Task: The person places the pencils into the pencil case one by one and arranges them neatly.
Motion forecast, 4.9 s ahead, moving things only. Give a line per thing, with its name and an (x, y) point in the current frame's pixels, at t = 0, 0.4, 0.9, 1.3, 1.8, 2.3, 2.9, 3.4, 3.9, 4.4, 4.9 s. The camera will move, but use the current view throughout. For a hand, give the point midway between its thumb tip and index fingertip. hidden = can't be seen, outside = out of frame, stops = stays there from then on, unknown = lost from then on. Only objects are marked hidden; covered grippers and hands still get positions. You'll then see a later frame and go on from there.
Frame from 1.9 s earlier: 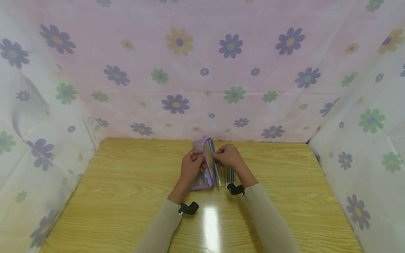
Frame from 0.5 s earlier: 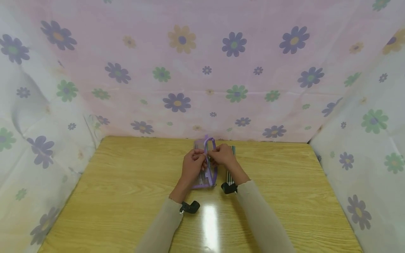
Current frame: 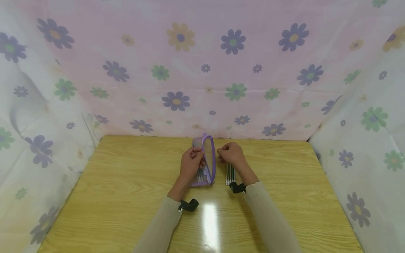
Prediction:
green striped pencil: (235, 165) (235, 165) (235, 165) (234, 164) (236, 164) (236, 165) (234, 165) (228, 163) (223, 162) (217, 162) (212, 161)
right hand: (215, 152) (224, 155) (230, 158) (233, 161) (233, 160) (233, 160) (232, 161) (227, 160) (221, 160) (213, 159) (207, 158)

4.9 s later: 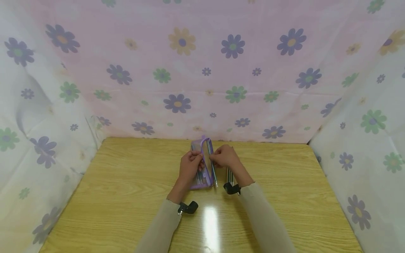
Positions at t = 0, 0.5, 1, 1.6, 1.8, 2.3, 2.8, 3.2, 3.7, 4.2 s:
right hand: (208, 160) (205, 158) (203, 156) (217, 157) (224, 158) (230, 164) (230, 167) stops

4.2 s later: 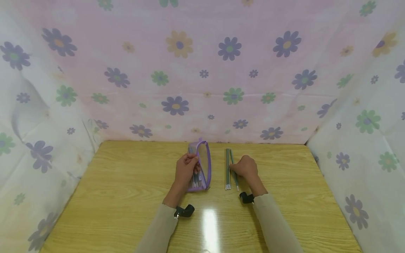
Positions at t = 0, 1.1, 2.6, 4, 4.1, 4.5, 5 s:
green striped pencil: (234, 169) (231, 166) (212, 163) (205, 169) hidden hidden hidden
right hand: (230, 169) (230, 166) (208, 163) (202, 163) (203, 163) (212, 161) (224, 161)

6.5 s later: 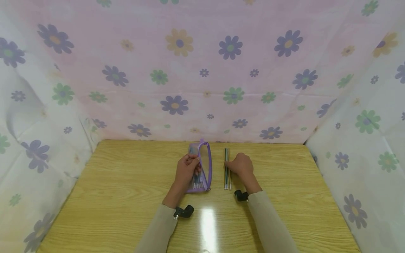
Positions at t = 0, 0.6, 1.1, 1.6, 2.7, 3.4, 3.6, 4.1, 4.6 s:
green striped pencil: (230, 169) (226, 168) (219, 170) (214, 170) (206, 170) hidden hidden hidden hidden
right hand: (226, 165) (223, 167) (217, 168) (209, 166) (202, 165) (211, 162) (216, 163) (223, 165) (224, 167)

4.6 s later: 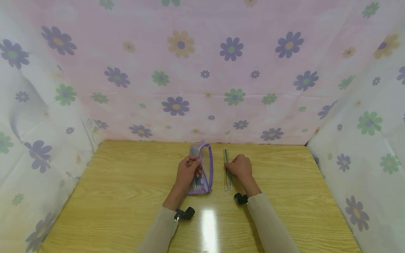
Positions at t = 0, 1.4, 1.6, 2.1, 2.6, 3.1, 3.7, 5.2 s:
green striped pencil: (229, 169) (226, 171) (224, 170) (218, 171) (212, 169) (209, 169) (206, 170) hidden
right hand: (225, 168) (223, 168) (221, 168) (213, 168) (209, 168) (207, 164) (203, 163) (222, 170)

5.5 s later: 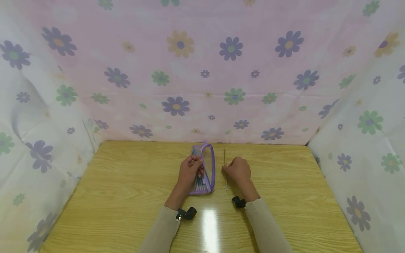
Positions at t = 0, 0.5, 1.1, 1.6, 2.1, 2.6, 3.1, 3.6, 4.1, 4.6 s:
green striped pencil: (225, 169) (226, 170) (226, 170) (222, 172) (218, 171) (213, 170) (209, 169) (206, 170) hidden hidden
right hand: (222, 171) (224, 171) (223, 171) (220, 170) (214, 169) (210, 169) (207, 167) (204, 166) (205, 165) (215, 165)

